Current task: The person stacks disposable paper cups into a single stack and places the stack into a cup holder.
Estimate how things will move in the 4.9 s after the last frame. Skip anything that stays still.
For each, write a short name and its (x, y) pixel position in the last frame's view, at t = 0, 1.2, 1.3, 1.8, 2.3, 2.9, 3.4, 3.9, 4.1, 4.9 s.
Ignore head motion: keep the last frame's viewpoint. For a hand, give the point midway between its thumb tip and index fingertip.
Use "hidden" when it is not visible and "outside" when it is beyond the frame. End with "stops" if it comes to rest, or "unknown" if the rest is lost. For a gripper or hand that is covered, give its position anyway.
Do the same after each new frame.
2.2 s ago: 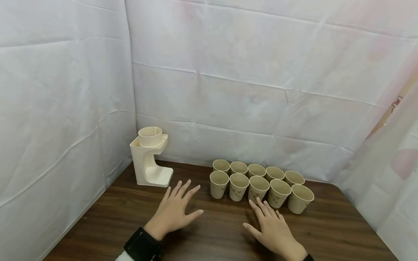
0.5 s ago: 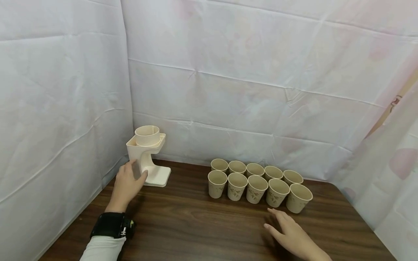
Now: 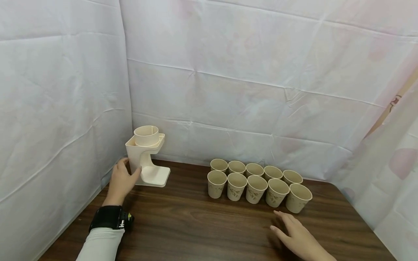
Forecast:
cream plastic cup holder: (145, 155) (145, 156) (146, 156) (147, 158) (149, 161) (154, 164) (161, 167) (167, 169) stops
right hand: (272, 221) (276, 223) (276, 223) (270, 222) (263, 222) (257, 222) (249, 222) unknown

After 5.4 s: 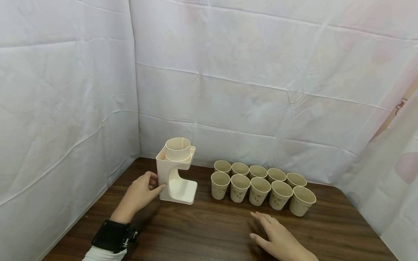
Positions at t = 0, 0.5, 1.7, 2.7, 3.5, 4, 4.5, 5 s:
left hand: (158, 183) (164, 186) (196, 208) (206, 220) unknown
right hand: (250, 226) (252, 225) (278, 207) (301, 190) (301, 193) (301, 194) (302, 194) (297, 198)

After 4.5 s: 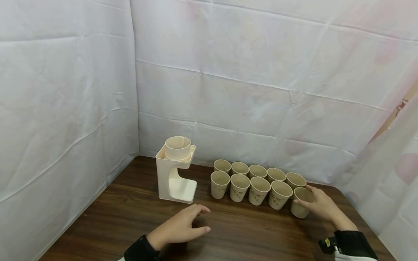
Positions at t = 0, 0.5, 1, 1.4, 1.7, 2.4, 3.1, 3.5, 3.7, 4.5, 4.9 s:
brown paper cup: (302, 202) (298, 207) (288, 211) (280, 214) (271, 218) (252, 223) (244, 228) (242, 229) stops
left hand: (208, 222) (211, 220) (215, 218) (217, 218) (222, 218) (231, 222) (239, 226) (240, 226) (240, 227) (242, 231) (240, 231)
right hand: (301, 194) (297, 198) (284, 204) (276, 208) (267, 214) (248, 220) (241, 227) (240, 226) (240, 226) (240, 228) (243, 228)

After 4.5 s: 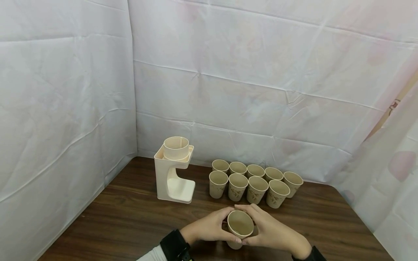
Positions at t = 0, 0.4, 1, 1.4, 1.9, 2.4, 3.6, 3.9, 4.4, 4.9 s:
right hand: (238, 227) (241, 227) (250, 222) (259, 211) (272, 195) (278, 189) (272, 189) stops

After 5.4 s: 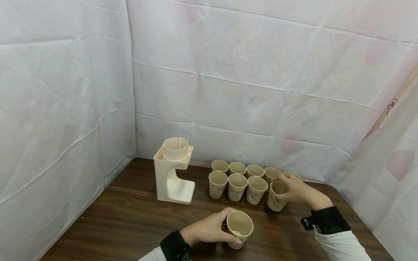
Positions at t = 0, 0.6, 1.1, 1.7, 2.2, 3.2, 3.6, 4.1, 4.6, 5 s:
brown paper cup: (278, 196) (276, 192) (273, 190) (262, 199) (248, 211) (245, 222) (243, 225) stops
right hand: (274, 191) (272, 186) (267, 184) (257, 193) (243, 205) (236, 220) (234, 225) (233, 227) stops

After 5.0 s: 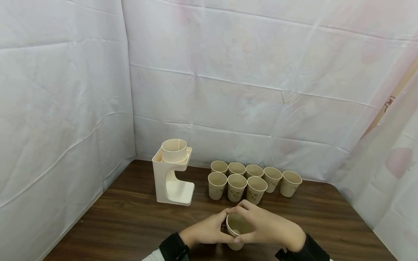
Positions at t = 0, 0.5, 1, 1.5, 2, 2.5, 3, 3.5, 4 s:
right hand: (230, 229) (231, 228) (236, 214) (245, 201) (251, 193) (253, 187) (252, 185) stops

